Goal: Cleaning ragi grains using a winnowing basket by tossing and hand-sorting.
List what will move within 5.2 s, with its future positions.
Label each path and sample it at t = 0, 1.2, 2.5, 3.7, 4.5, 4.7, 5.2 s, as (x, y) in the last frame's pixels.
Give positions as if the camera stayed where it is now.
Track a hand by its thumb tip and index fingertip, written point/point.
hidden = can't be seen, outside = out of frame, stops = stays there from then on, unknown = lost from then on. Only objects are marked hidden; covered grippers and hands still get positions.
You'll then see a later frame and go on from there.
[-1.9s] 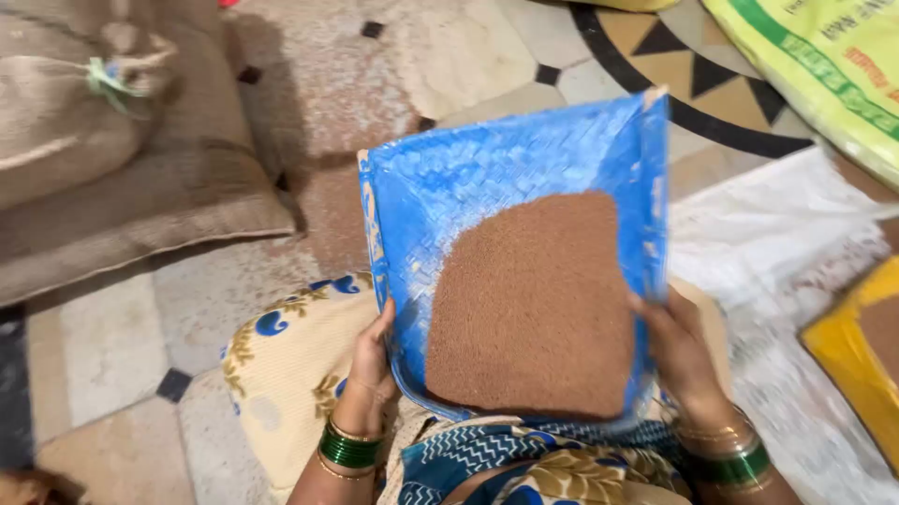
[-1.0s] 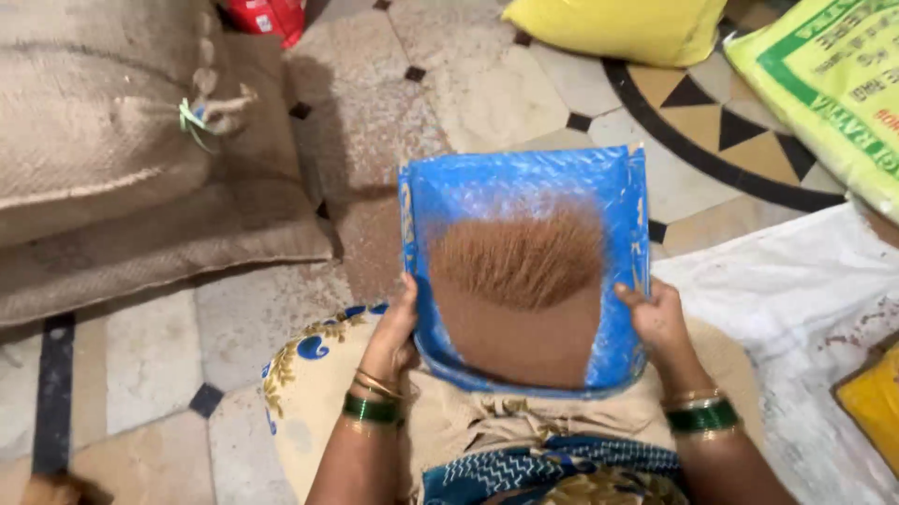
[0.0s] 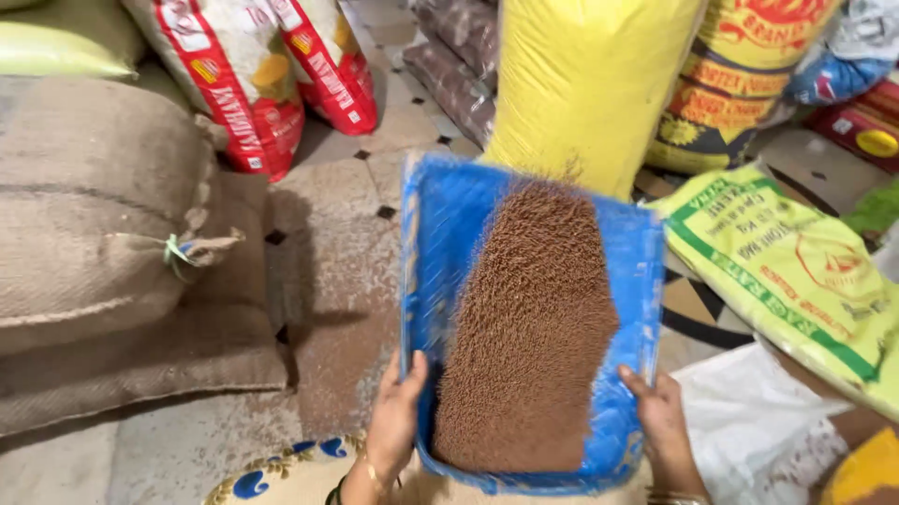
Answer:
blue winnowing basket: (528, 325) (530, 329) (545, 381) (529, 374) (547, 367) (550, 347) outside
left hand: (429, 347)/(440, 338) (417, 360)/(426, 349) (425, 370)/(446, 371) (401, 360)/(438, 358) (407, 375)/(416, 360) (406, 316)/(435, 321) (475, 274)/(489, 278)
right hand: (626, 363)/(624, 364) (633, 358)/(631, 352) (650, 397)/(646, 395) (635, 383)/(631, 387) (636, 441)/(633, 398) (642, 455)/(630, 420) outside

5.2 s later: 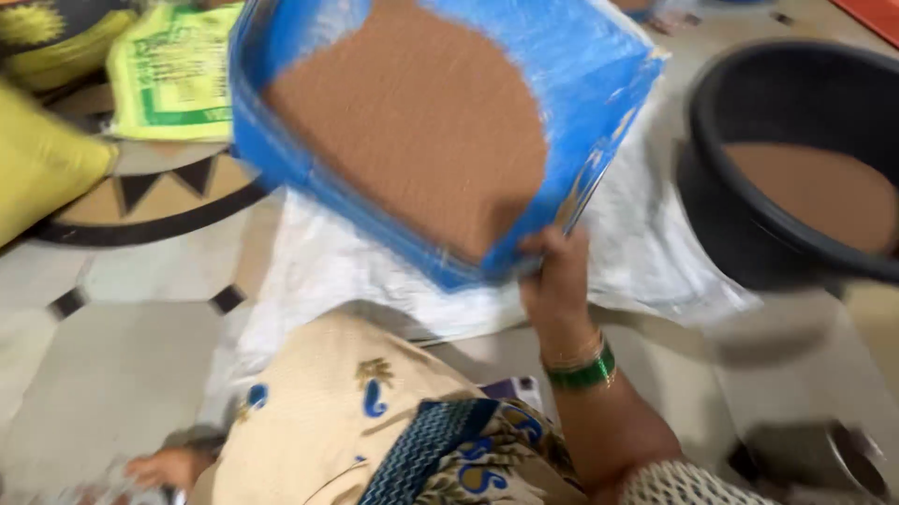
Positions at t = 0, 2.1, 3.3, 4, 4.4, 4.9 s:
blue winnowing basket: (442, 98) outside outside outside outside outside
yellow winnowing basket: hidden (349, 183) (183, 321) (454, 251) (388, 328) (388, 328)
left hand: (104, 468)/(135, 440) outside outside outside outside outside
right hand: (533, 233)/(537, 219) (433, 261)/(422, 253) (350, 330)/(344, 315) (492, 251)/(477, 248) (347, 327)/(345, 334) (297, 429)/(303, 418)

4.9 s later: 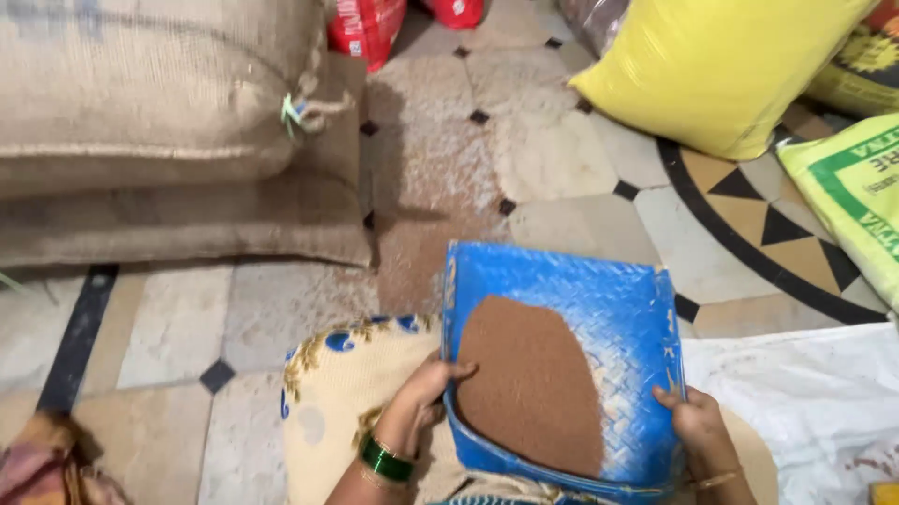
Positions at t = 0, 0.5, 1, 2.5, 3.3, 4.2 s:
blue winnowing basket: (562, 365) (578, 247) (608, 222) (569, 249) (596, 261) (568, 258)
left hand: (475, 350)/(484, 336) (462, 259)/(466, 250) (470, 258)/(475, 254) (477, 260)/(483, 260) (469, 302)/(471, 293) (479, 262)/(488, 267)
right hand: (662, 379)/(663, 377) (690, 298)/(690, 293) (698, 288)/(698, 283) (665, 290)/(661, 286) (684, 321)/(682, 316) (656, 291)/(653, 292)

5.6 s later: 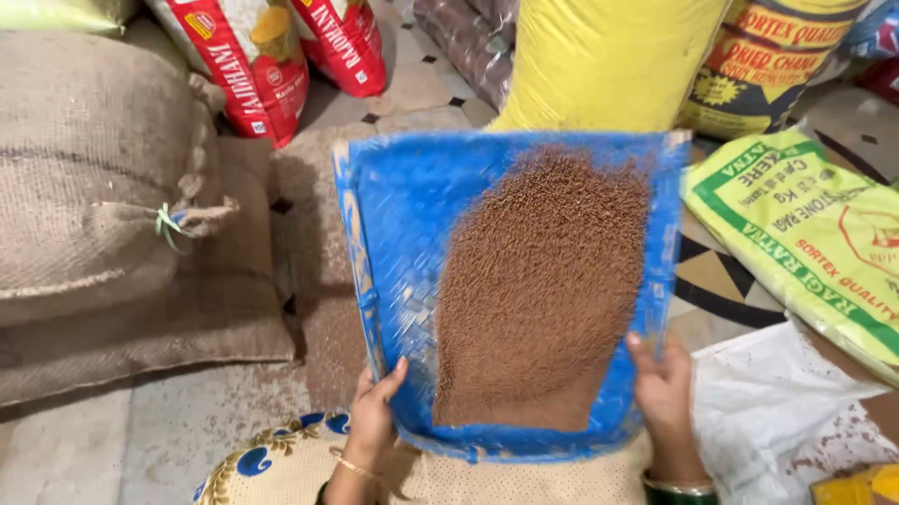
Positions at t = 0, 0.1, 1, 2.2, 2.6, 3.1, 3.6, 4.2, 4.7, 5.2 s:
blue winnowing basket: (514, 292) (499, 313) (531, 310) (523, 292) (511, 326) (511, 350) (511, 358) (522, 406) (523, 388) (524, 367)
left hand: (406, 357)/(409, 344) (408, 353)/(415, 350) (423, 368)/(422, 356) (414, 368)/(417, 360) (417, 364)/(421, 365) (419, 377)/(429, 377) (420, 380)/(430, 379) (412, 375)/(433, 371) (429, 390)/(439, 361) (435, 374)/(440, 348)
right hand: (626, 332)/(620, 324) (607, 330)/(604, 325) (625, 353)/(620, 349) (620, 334)/(617, 330) (605, 349)/(602, 348) (597, 370)/(596, 369) (602, 375)/(599, 375) (636, 414)/(631, 416) (601, 404)/(600, 378) (537, 385)/(489, 350)

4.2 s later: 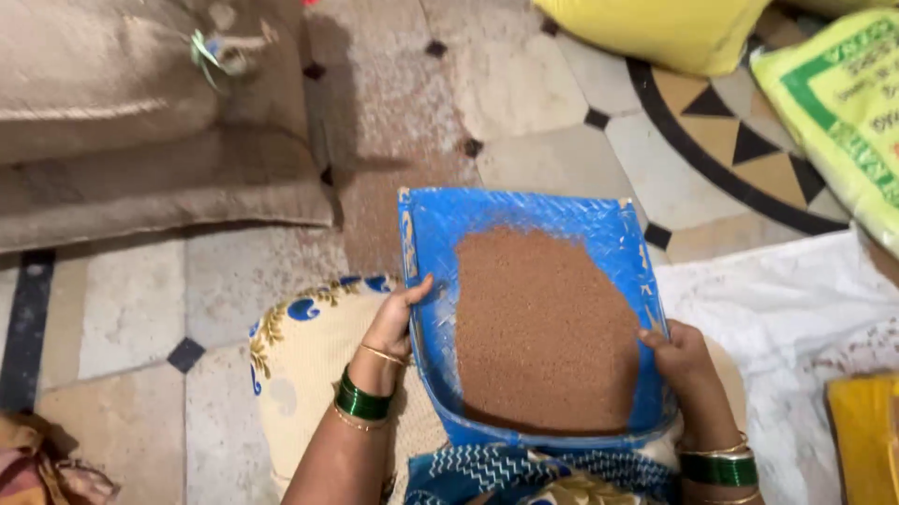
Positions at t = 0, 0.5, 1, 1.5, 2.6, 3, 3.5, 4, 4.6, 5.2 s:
blue winnowing basket: (534, 316) (536, 299) (539, 281) (546, 283) (555, 280) (556, 282) (546, 285) (539, 290) (542, 293) (543, 300)
left hand: (429, 277)/(449, 277) (444, 295)/(455, 270) (450, 282)/(456, 259) (451, 285)/(455, 266) (461, 289)/(463, 267) (461, 292)/(464, 269) (455, 293)/(458, 276) (445, 289)/(449, 272) stops
right hand: (644, 332)/(638, 334) (612, 317)/(614, 294) (550, 297)/(505, 262) (591, 284)/(578, 272) (474, 358)/(469, 352) (465, 364)/(463, 356) (511, 349)/(488, 333) (607, 332)/(598, 327) (602, 329)/(584, 327) (582, 255)/(563, 236)

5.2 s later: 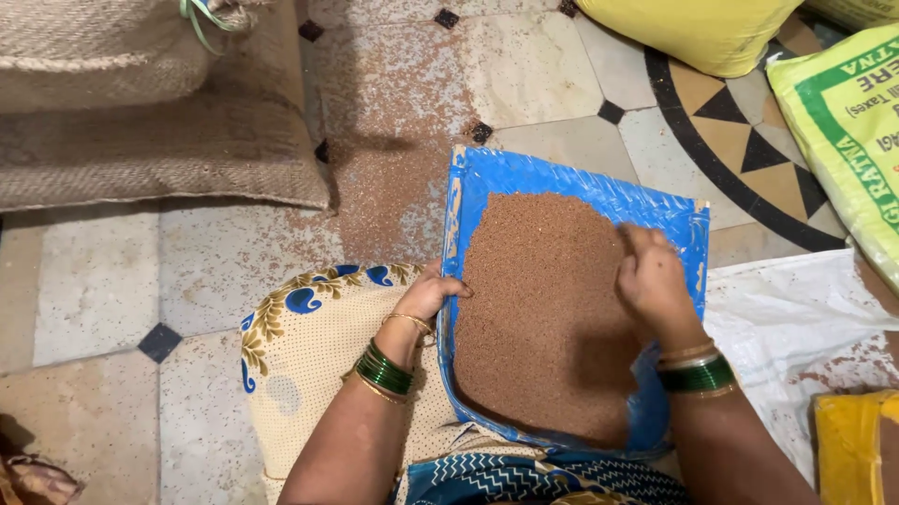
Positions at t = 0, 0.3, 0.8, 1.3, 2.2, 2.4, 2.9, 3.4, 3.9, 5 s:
blue winnowing basket: (570, 306) (573, 305) (573, 300) (573, 300) (571, 300) (568, 299) (569, 304) (563, 313) (551, 317) (595, 289)
left hand: (467, 289)/(469, 268) (468, 292)/(469, 266) (470, 292)/(472, 268) (470, 293)/(475, 263) (468, 292)/(470, 263) (468, 292)/(470, 260) (464, 290)/(467, 265) (468, 316)/(461, 277) (459, 321)/(459, 285) (460, 302)/(474, 295)
right hand: (625, 266)/(606, 241) (581, 274)/(573, 260) (543, 224)/(542, 217) (526, 227)/(501, 224) (525, 201)/(503, 173) (541, 204)/(520, 196) (594, 222)/(591, 196) (673, 349)/(660, 344) (671, 330)/(657, 330) (722, 339)/(714, 336)

